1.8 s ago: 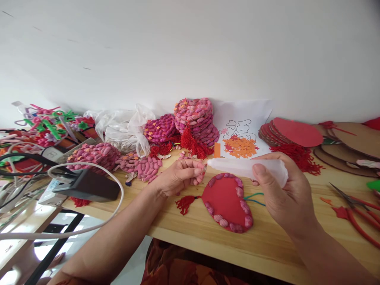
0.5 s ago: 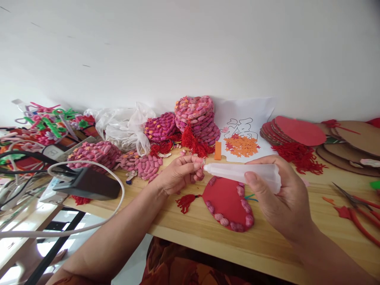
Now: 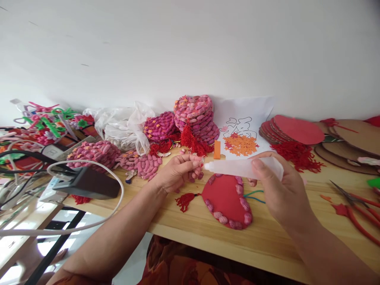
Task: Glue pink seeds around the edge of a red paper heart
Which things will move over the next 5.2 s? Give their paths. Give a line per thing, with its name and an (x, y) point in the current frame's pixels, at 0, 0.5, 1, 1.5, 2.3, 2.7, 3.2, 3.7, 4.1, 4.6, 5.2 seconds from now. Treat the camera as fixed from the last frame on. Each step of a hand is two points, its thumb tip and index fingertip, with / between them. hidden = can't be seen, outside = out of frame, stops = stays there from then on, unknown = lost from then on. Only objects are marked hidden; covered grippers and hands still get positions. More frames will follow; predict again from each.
translucent white glue bottle: (245, 168) (253, 158) stops
pink seed: (201, 163) (206, 183) (207, 187) stops
left hand: (202, 161)/(200, 164) (207, 185)/(204, 183) (206, 189)/(207, 190) (205, 189)/(205, 189) (205, 191)/(204, 192) (204, 190)/(202, 191) (204, 191)/(202, 191) (197, 184)/(203, 183) (199, 189)/(207, 186) (199, 189)/(207, 189) (198, 188)/(212, 189)
right hand: (251, 160)/(254, 170) (268, 145)/(264, 161) (270, 145)/(267, 159) (268, 146)/(266, 159) stops

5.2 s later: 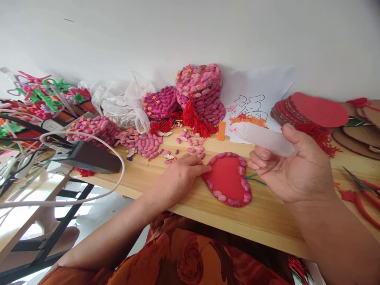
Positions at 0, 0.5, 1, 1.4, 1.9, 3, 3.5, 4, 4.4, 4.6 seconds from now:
left hand: (198, 168)/(213, 169) (205, 172)/(212, 173) (207, 174)/(210, 173) (206, 174)/(212, 172) (181, 155)/(192, 151) (173, 159)/(184, 160) (171, 142)/(177, 145) (171, 133)/(181, 137) (178, 138)/(191, 135) (180, 136)/(188, 137)
right hand: (282, 123)/(276, 139) (279, 125)/(277, 141) (278, 127)/(276, 143) (277, 128)/(277, 142) (277, 127)/(276, 142) (276, 127)/(276, 142) (275, 126)/(275, 143) (275, 128)/(274, 143) (277, 126)/(275, 144) (279, 125)/(277, 144)

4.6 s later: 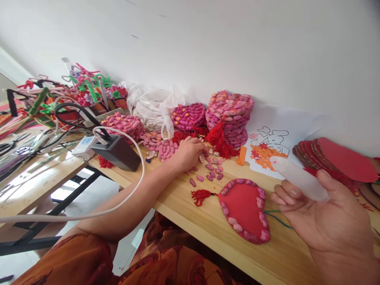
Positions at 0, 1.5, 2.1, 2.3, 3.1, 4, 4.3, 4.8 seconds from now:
translucent white glue bottle: (299, 178) (302, 177) (302, 177) (301, 177) (302, 177) (301, 184) (296, 187) (300, 191)
pink seed: hidden hidden (204, 155) (214, 174) (223, 196) (237, 159) (236, 163) (236, 165)
left hand: (201, 151)/(207, 153) (202, 155)/(204, 154) (200, 156)/(205, 156) (208, 172)/(214, 171) (218, 195)/(224, 196) (241, 159)/(233, 156) (237, 164)/(233, 159) (237, 167)/(233, 161)
right hand: (312, 169)/(308, 188) (318, 169)/(311, 189) (320, 169)/(312, 187) (321, 170)/(317, 187) (321, 171)/(319, 186) (327, 178)/(312, 189) (313, 181)/(303, 186) (310, 188)/(308, 189)

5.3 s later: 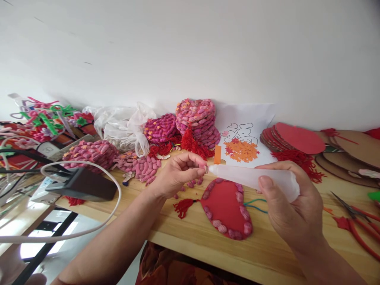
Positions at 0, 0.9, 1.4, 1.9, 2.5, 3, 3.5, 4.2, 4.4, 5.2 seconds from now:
translucent white glue bottle: (255, 178) (256, 180) (255, 178) (256, 175) (254, 178) (254, 178) (254, 179) (253, 173) (252, 167) (254, 169)
pink seed: (206, 169) (205, 169) (206, 170) (207, 171) (207, 171) (206, 169) (206, 170) (209, 173) (211, 187) (206, 201)
left hand: (206, 171)/(203, 166) (205, 171)/(203, 166) (207, 172)/(203, 168) (207, 173)/(203, 169) (208, 173)/(203, 169) (207, 170)/(202, 167) (208, 172)/(202, 169) (212, 178)/(205, 172) (210, 191)/(207, 183) (199, 202)/(204, 205)
right hand: (259, 174)/(262, 175) (259, 174)/(261, 177) (259, 172)/(261, 176) (262, 170)/(263, 174) (261, 171)/(260, 177) (258, 173)/(259, 177) (259, 174)/(259, 177) (265, 163)/(262, 172) (272, 155)/(269, 170) (272, 156)/(271, 174)

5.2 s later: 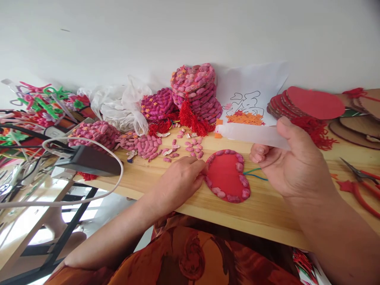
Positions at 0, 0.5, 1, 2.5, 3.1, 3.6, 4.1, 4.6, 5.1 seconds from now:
right hand: (276, 117)/(274, 138) (275, 117)/(272, 135) (273, 117)/(271, 135) (272, 118)/(271, 134) (270, 119)/(270, 135) (273, 119)/(270, 134) (270, 120)/(269, 135) (271, 119)/(271, 136) (270, 119)/(267, 135)

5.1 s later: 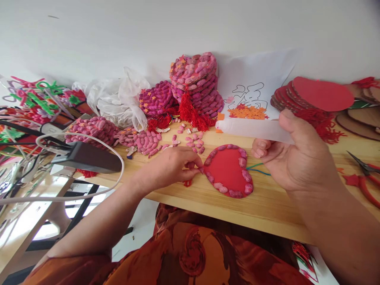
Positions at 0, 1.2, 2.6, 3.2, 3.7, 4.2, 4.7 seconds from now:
left hand: (197, 168)/(200, 169) (204, 165)/(207, 170) (207, 167)/(209, 169) (208, 164)/(208, 171) (206, 164)/(209, 171) (207, 163)/(209, 170) (206, 165)/(212, 165)
right hand: (278, 110)/(273, 128) (272, 112)/(267, 126) (272, 113)/(267, 128) (274, 112)/(268, 126) (272, 113)/(268, 129) (270, 112)/(267, 127) (273, 109)/(267, 127)

